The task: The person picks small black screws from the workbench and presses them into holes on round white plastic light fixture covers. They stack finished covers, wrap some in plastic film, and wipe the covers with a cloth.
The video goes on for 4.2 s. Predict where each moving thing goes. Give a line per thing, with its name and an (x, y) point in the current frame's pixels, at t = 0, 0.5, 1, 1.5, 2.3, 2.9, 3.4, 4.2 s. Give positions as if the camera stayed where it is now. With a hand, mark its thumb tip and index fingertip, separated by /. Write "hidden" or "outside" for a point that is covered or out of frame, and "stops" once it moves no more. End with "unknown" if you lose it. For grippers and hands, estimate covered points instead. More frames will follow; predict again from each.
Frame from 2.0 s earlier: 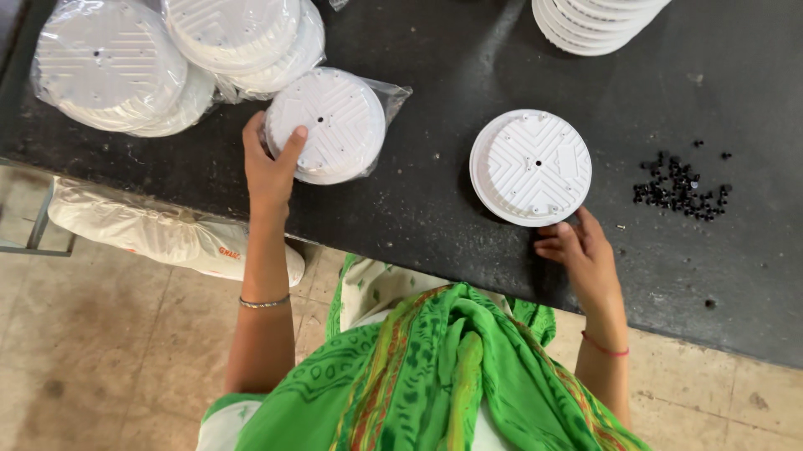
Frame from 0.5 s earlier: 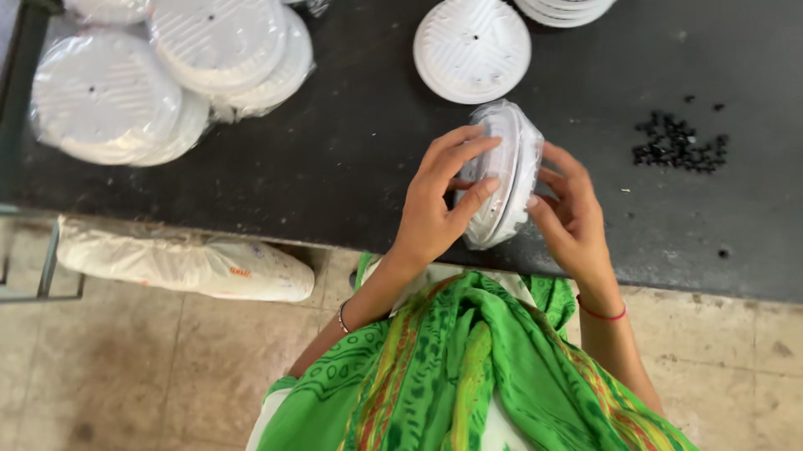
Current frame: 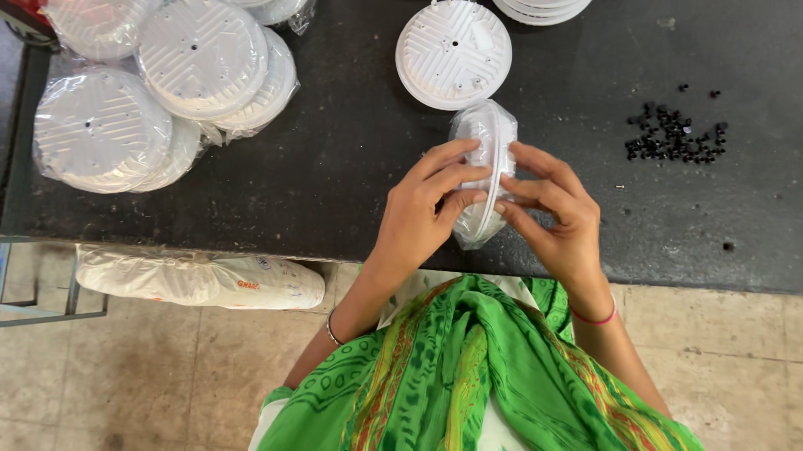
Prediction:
white round ribbed cover: (477, 173) (463, 175) (479, 173) (501, 187) (530, 192) (543, 223) (537, 212) (542, 170)
white round cover: (504, 170) (498, 176) (515, 174) (540, 205) (491, 221) (485, 245) (476, 230) hidden
clear plastic bag: (484, 173) (484, 179) (498, 185) (538, 199) (588, 223) (569, 234) (524, 202) (445, 215)
left hand: (480, 195)/(486, 167) (423, 170)/(424, 168) (509, 211)/(487, 174) (523, 185)/(526, 177) (626, 223)/(635, 213) (511, 162)/(498, 143) (468, 138)/(465, 142) (412, 173)/(412, 174)
right hand: (499, 206)/(503, 182) (542, 176)/(542, 179) (518, 199)/(532, 176) (587, 217)/(591, 216) (602, 281)/(616, 249) (601, 261)/(601, 243) (596, 246)/(597, 228) (483, 246)/(477, 187)

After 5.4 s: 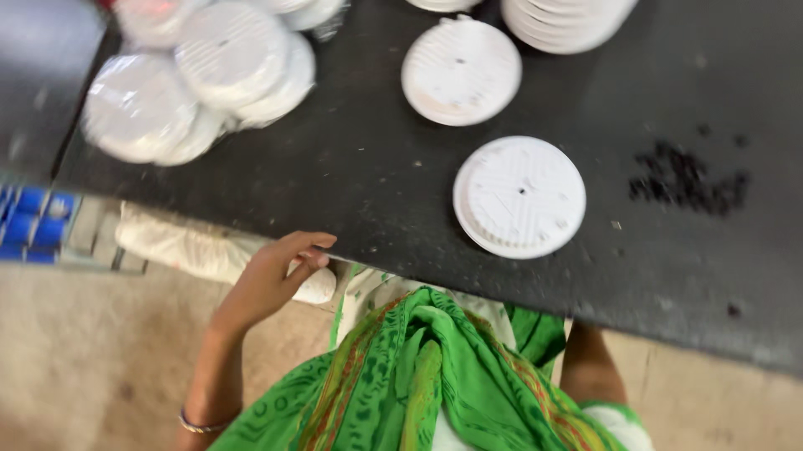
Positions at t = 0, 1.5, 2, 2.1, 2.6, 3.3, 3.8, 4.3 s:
white round cover with tabs: (460, 70) (449, 67) (356, 62) (356, 63) (344, 62) stops
white round ribbed cover: (521, 194) (521, 194) (521, 194) (521, 194) (489, 194) (456, 180) stops
white round cover: hidden (409, 208) (409, 208) (409, 208) (401, 191) (393, 205) (388, 205) (386, 204)
small black screw plug: hidden hidden hidden hidden hidden hidden (597, 188) (583, 201)
left hand: (327, 262)/(334, 240) (424, 56)/(414, 62) (337, 51)/(311, 61) (336, 63)/(326, 69) (401, 134)/(401, 122) (446, 128)/(452, 124) stops
right hand: (575, 262)/(576, 247) (558, 332)/(565, 324) (568, 284)/(575, 273) (561, 265)/(580, 245) (539, 238)/(553, 213) (485, 239)/(508, 219) (595, 193)/(604, 192) (589, 205)/(597, 199)

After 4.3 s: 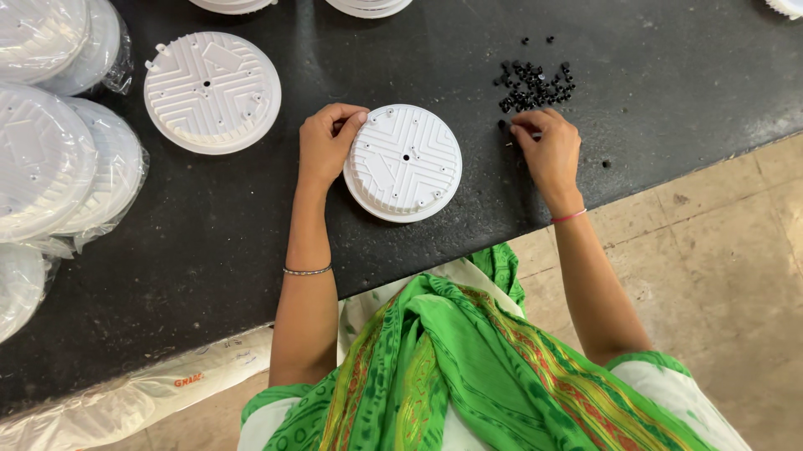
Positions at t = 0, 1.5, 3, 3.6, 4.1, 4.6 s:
white round cover: (376, 213) (356, 206) stops
small black screw plug: (507, 125) (410, 153) stops
right hand: (514, 127)/(518, 119) (424, 160)/(412, 146) (418, 161)/(404, 148) (415, 156)/(381, 92) (415, 155)/(377, 102) (499, 110)/(501, 90)

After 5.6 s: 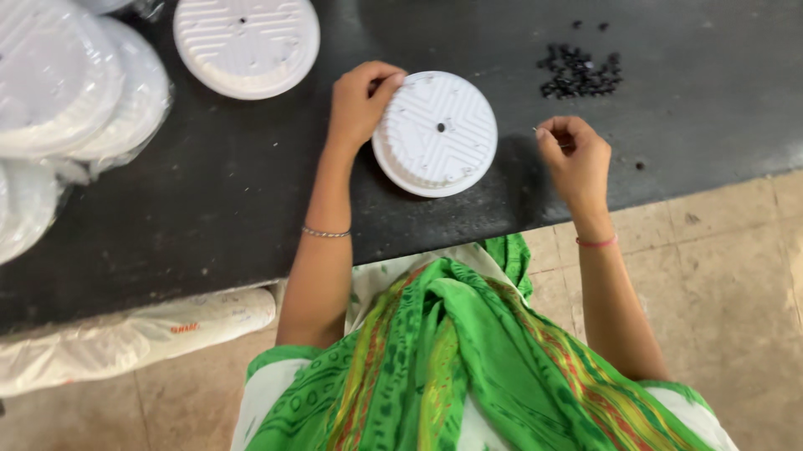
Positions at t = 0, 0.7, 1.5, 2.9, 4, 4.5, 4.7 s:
small silver screw: (536, 129) (468, 170) (465, 167) (464, 171) (448, 182) stops
right hand: (538, 131)/(542, 128) (476, 172)/(481, 162) (474, 171)/(476, 162) (477, 176)/(476, 165) (462, 185)/(457, 176) (465, 181)/(460, 171) (465, 180)/(461, 169)

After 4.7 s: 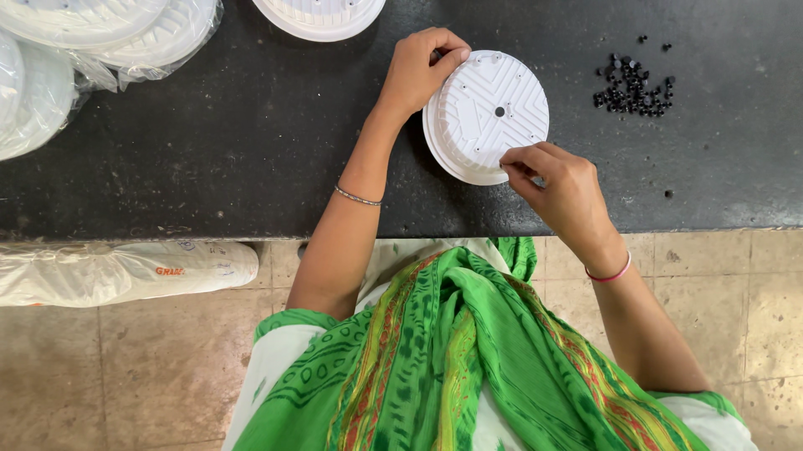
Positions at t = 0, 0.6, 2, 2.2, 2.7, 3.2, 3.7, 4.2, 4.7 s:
small silver screw: (502, 167) (501, 167) (499, 57) (496, 59) (496, 58) (495, 56) (493, 53) (476, 57) (474, 57)
right hand: (509, 172)/(508, 159) (507, 172)/(508, 160) (508, 61)/(508, 49) (507, 60)/(505, 49) (507, 59)/(503, 49) (507, 59)/(502, 48) (503, 59)/(501, 46) (488, 61)/(484, 50) (486, 60)/(483, 54)

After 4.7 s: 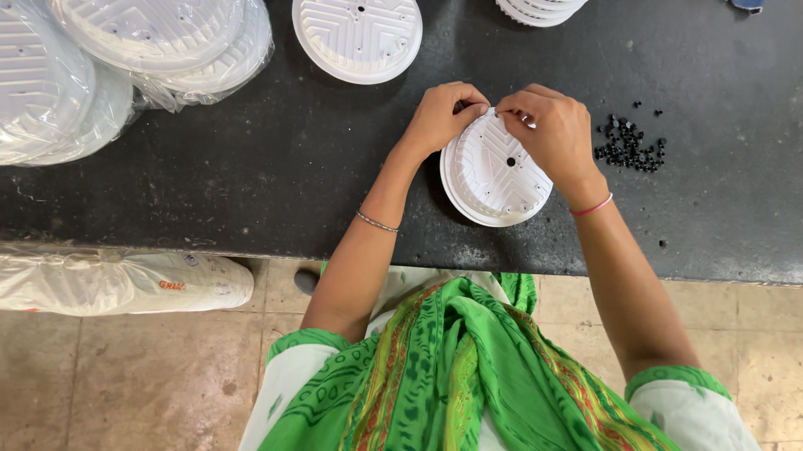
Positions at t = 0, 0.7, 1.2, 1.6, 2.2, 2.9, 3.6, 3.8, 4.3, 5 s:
white round ribbed cover: (501, 164) (499, 166) (504, 183) outside outside outside outside outside outside outside
white round cover: (453, 197) (444, 190) (446, 161) (485, 167) stops
small black screw plug: (511, 162) (511, 162) (518, 178) outside hidden hidden hidden hidden hidden hidden
small silver screw: (496, 113) (585, 185) (586, 180) (586, 180) (586, 180) (586, 180) hidden hidden hidden hidden
stack of white round covers: (541, 10) (541, 10) (541, 10) (541, 10) (541, 10) (541, 10) outside outside outside outside
left hand: (484, 108)/(484, 106) (484, 93)/(471, 113) (492, 113)/(490, 120) (482, 81)/(480, 87) (485, 79)/(482, 86) (479, 76)/(476, 83) (481, 63)/(479, 74) (478, 63)/(476, 73) outside outside
right hand: (504, 116)/(502, 111) (594, 182)/(600, 176) (557, 197)/(542, 189) (658, 60)/(673, 42) outside outside outside outside (596, 58)/(583, 56) (610, 57)/(596, 55)

